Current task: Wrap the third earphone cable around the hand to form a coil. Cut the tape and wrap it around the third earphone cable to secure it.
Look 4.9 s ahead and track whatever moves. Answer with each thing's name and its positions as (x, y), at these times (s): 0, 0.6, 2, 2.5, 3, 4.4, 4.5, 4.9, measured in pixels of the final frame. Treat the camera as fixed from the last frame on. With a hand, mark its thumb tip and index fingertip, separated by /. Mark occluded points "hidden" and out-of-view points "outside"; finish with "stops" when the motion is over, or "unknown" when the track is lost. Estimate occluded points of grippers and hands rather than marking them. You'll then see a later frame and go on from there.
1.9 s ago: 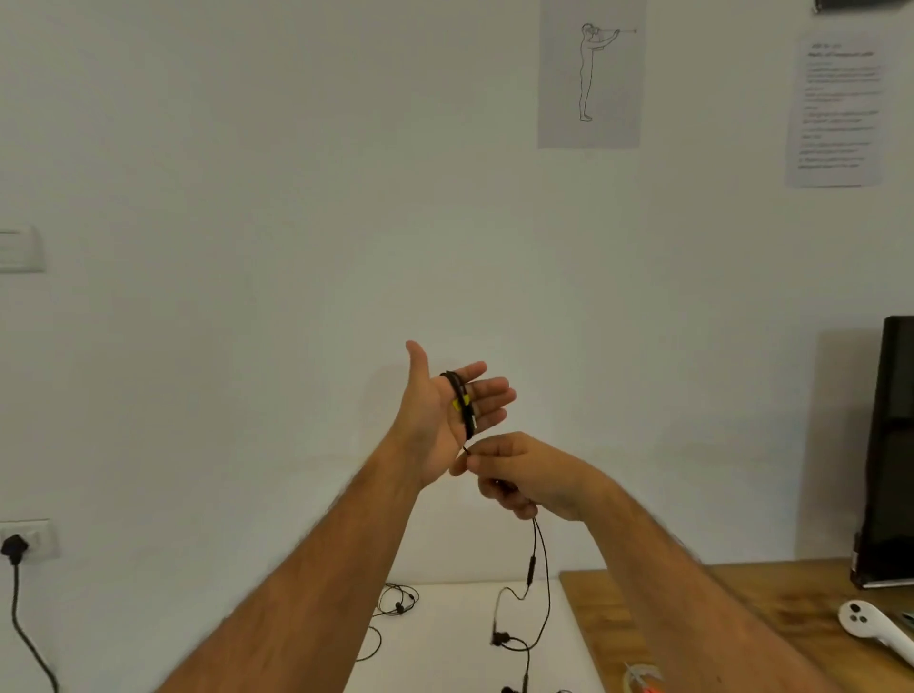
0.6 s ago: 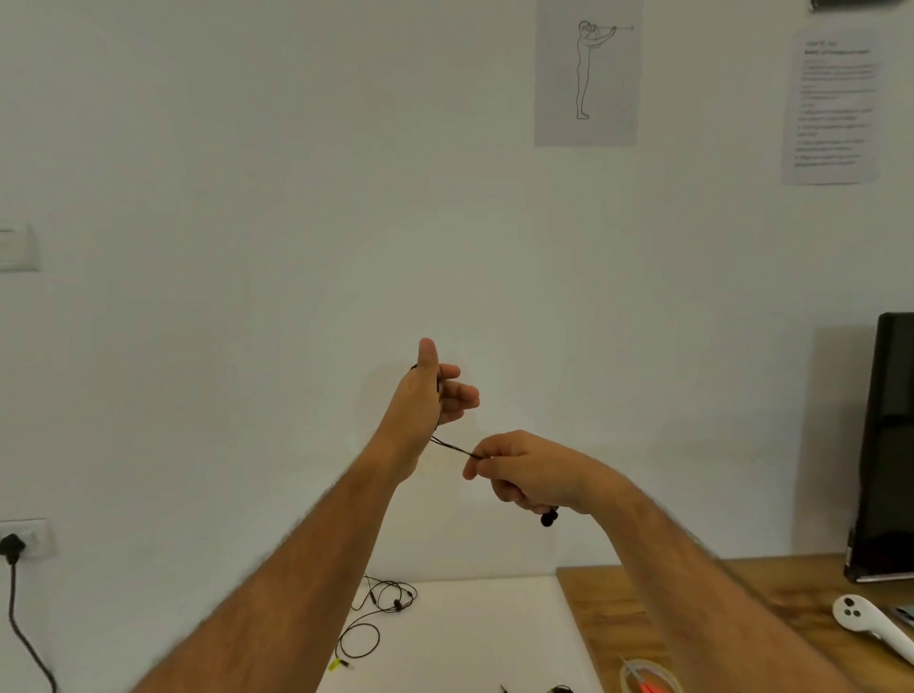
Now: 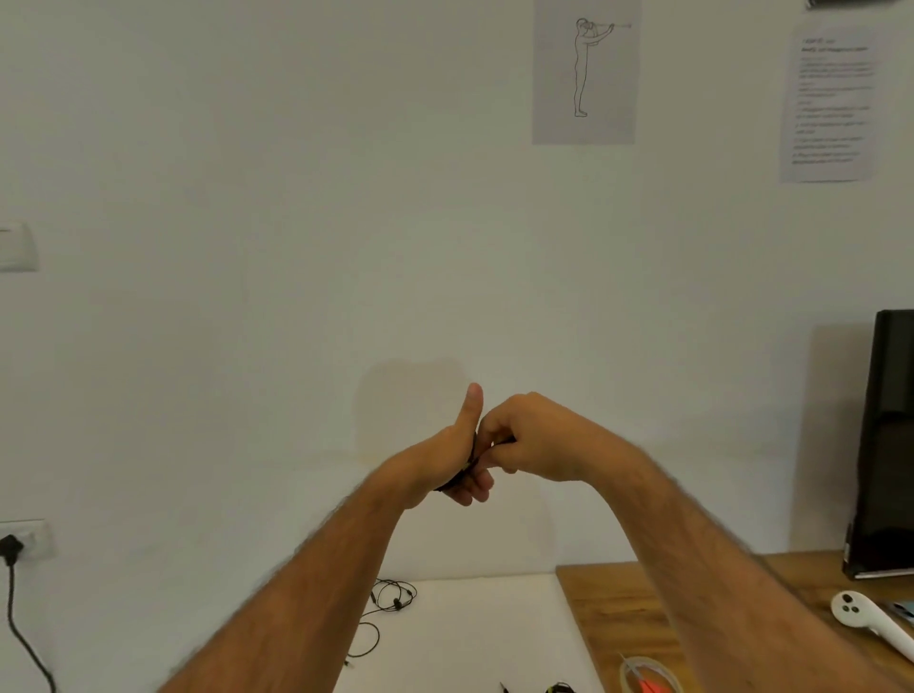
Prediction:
black wired earphones: (463, 473) (493, 412) (467, 453) (459, 493) (432, 626) outside stops
left hand: (476, 387)/(509, 475) (486, 383)/(464, 419) (466, 409)/(464, 456) (443, 457)/(460, 480) (421, 608)/(424, 622) outside outside outside
right hand: (482, 450)/(474, 457) (490, 403)/(478, 409) (472, 445)/(458, 458) (471, 480)/(462, 489) (444, 607)/(438, 611) (428, 690)/outside outside outside

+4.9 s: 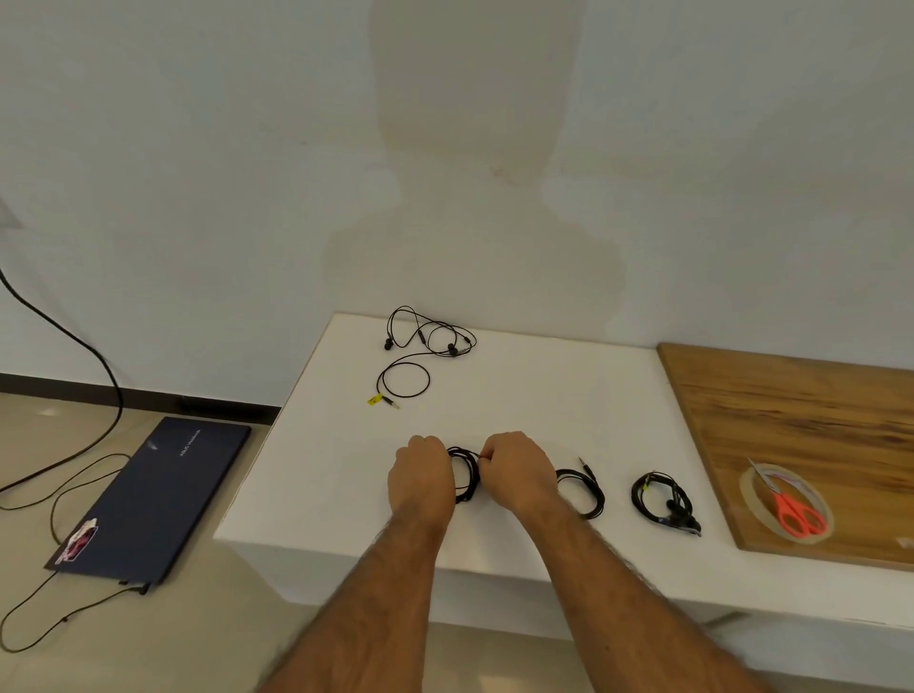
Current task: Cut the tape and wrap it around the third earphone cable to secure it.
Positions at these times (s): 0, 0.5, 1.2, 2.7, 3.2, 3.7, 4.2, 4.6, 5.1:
black wired earphones: (463, 473) (460, 464) (462, 456) (485, 453) (489, 457) (492, 453) (480, 448) (483, 451) (493, 449)
left hand: (434, 458)/(432, 452) (432, 441)/(436, 451) (437, 434)/(443, 445) (468, 428)/(471, 438) (468, 427)/(469, 440) (478, 428)/(477, 442) (466, 427)/(471, 431) (472, 427)/(477, 429) (480, 427)/(484, 432)
right hand: (494, 461)/(482, 464) (491, 451)/(481, 459) (464, 438)/(471, 446) (497, 430)/(494, 429) (513, 444)/(519, 447) (509, 431)/(506, 432) (491, 442)/(498, 430) (487, 442)/(494, 447) (488, 440)/(509, 429)

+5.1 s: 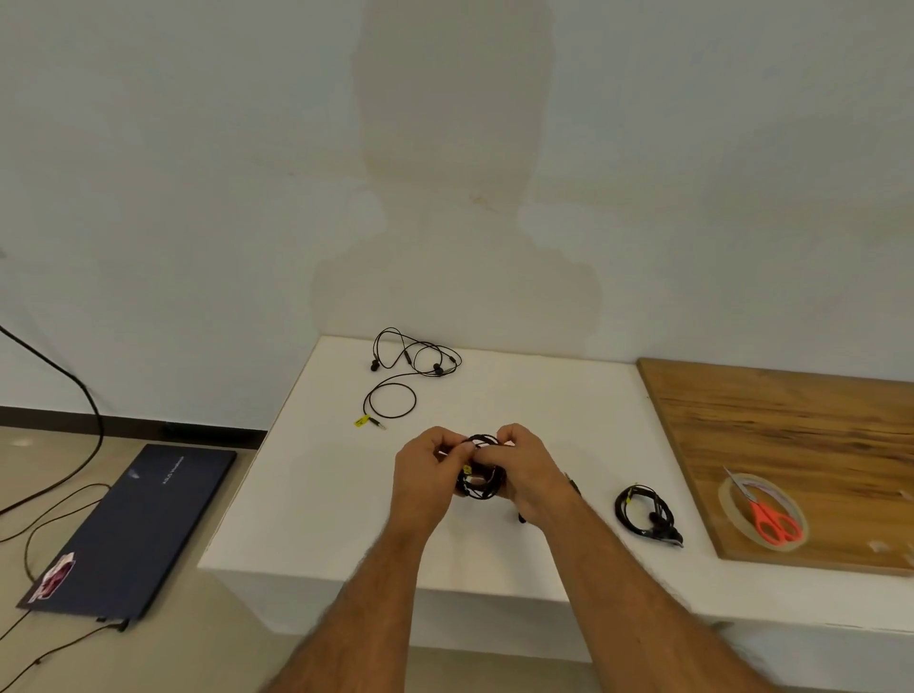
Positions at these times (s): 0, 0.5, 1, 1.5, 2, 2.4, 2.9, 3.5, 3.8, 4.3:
black wired earphones: (480, 467) (466, 469) (460, 474) (448, 494) (452, 495) (453, 492) (452, 493) (416, 490) stops
left hand: (464, 446)/(468, 450) (448, 450)/(449, 453) (440, 466)/(446, 461) (419, 496)/(439, 487) (442, 492)/(438, 486) (444, 482)/(436, 468) (442, 459)/(432, 450) (519, 449)/(519, 440) (658, 471)/(656, 460) (719, 518)/(717, 521)
right hand: (472, 458)/(493, 447) (477, 463)/(466, 458) (472, 471)/(459, 468) (483, 542)/(473, 538) (469, 487)/(459, 474) (466, 485)/(464, 471) (478, 479)/(473, 467) (596, 463)/(586, 453) (767, 496)/(749, 490) (773, 513)/(769, 508)

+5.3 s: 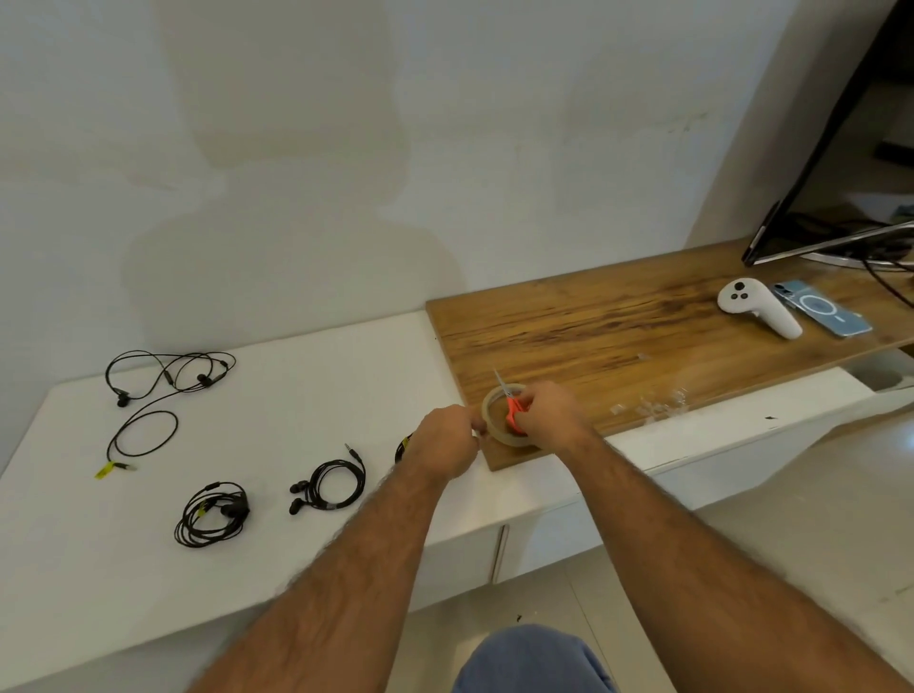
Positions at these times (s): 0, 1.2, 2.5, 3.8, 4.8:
orange-handled scissors: (513, 406) (503, 477) (528, 430) (518, 414) (445, 423)
left hand: (481, 435)/(489, 426) (466, 439)/(491, 429) (468, 425)/(474, 413) (477, 433)/(466, 429) (347, 433)/(348, 406)
right hand: (513, 413)/(512, 412) (488, 463)/(482, 477) (524, 436)/(531, 437) (531, 421)/(532, 417) (341, 444)/(349, 442)

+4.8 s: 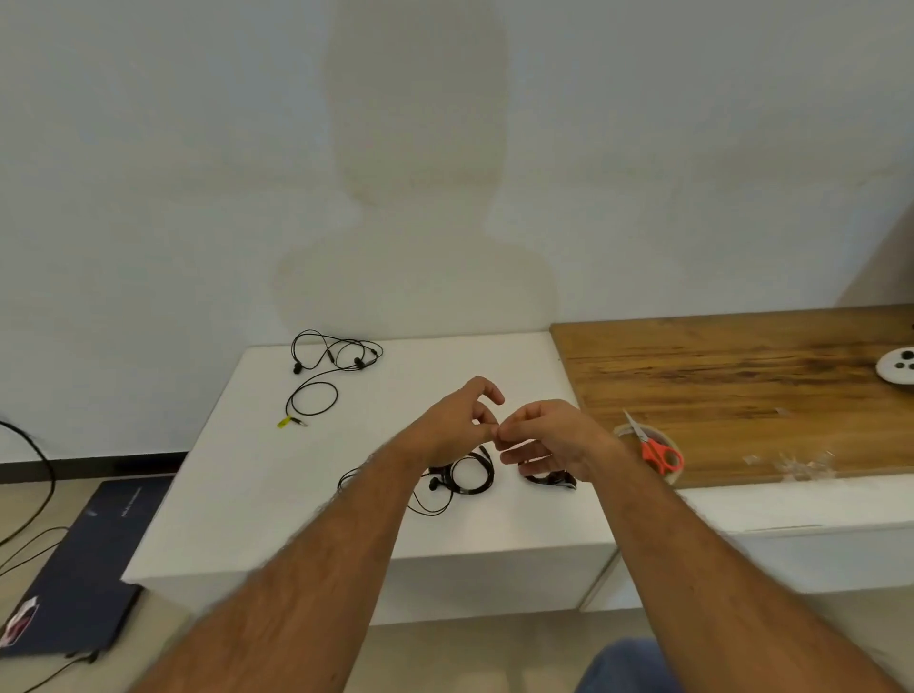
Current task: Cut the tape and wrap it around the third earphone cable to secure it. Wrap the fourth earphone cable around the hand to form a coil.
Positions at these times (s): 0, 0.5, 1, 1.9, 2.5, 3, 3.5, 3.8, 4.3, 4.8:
black wired earphones: (407, 493) (407, 493) (407, 493) (407, 493) (407, 493) (368, 488) (378, 479) (396, 436) (379, 395) (355, 334)
left hand: (500, 427)/(503, 404) (531, 435)/(536, 433) (603, 446)/(609, 444) (385, 455)/(330, 463) (393, 430)/(352, 467) (353, 488)/(340, 490) (365, 467)/(361, 475) (391, 421)/(389, 425) (392, 378)/(392, 363) (384, 328)/(382, 338)
right hand: (495, 435)/(499, 436) (546, 433)/(547, 439) (628, 448)/(622, 452) (630, 450)/(627, 458) (631, 460)/(626, 460) (633, 465)/(629, 459) (617, 404)/(613, 404) (444, 401)/(451, 392) (391, 380)/(393, 380) (387, 310)/(383, 309)

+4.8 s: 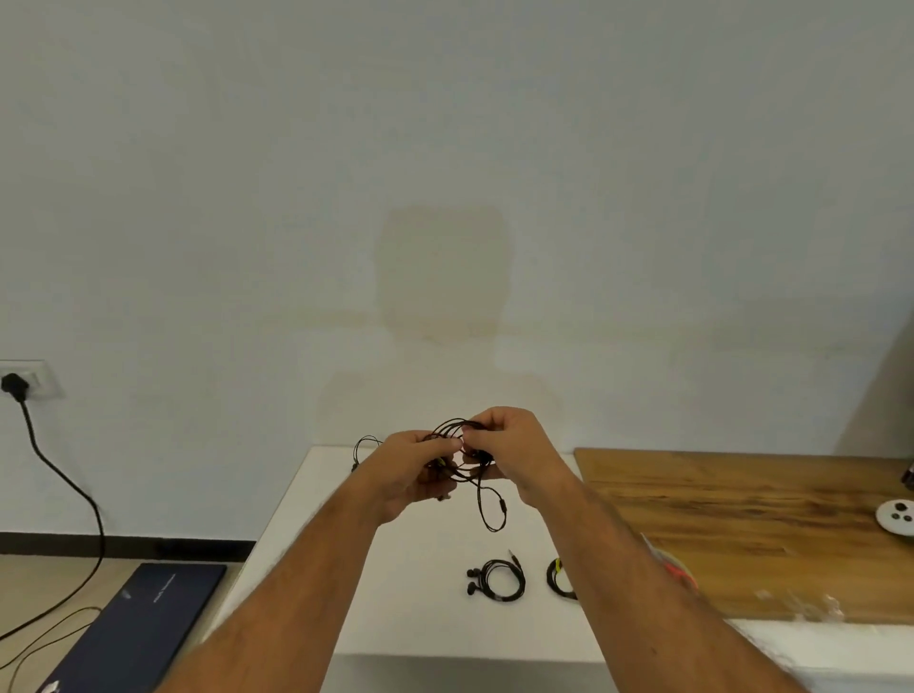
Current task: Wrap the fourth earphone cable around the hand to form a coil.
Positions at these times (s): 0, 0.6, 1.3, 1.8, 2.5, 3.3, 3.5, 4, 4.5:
black wired earphones: (458, 453) (448, 445) (460, 420) (450, 419) (455, 418) (456, 418) (454, 417) (433, 386) (413, 383)
left hand: (462, 447)/(459, 454) (461, 431)/(456, 433) (440, 421)/(444, 432) (435, 417)/(442, 428) (459, 417)/(455, 415) (446, 365)/(458, 399) (438, 353)/(448, 378) (395, 344)/(414, 359) (365, 347)/(389, 362)
right hand: (464, 434)/(463, 434) (454, 427)/(460, 427) (478, 409)/(480, 400) (470, 398)/(485, 397) (466, 363)/(465, 397) (464, 355)/(462, 392) (454, 354)/(461, 381) (435, 424)/(434, 412) (464, 398)/(465, 387)

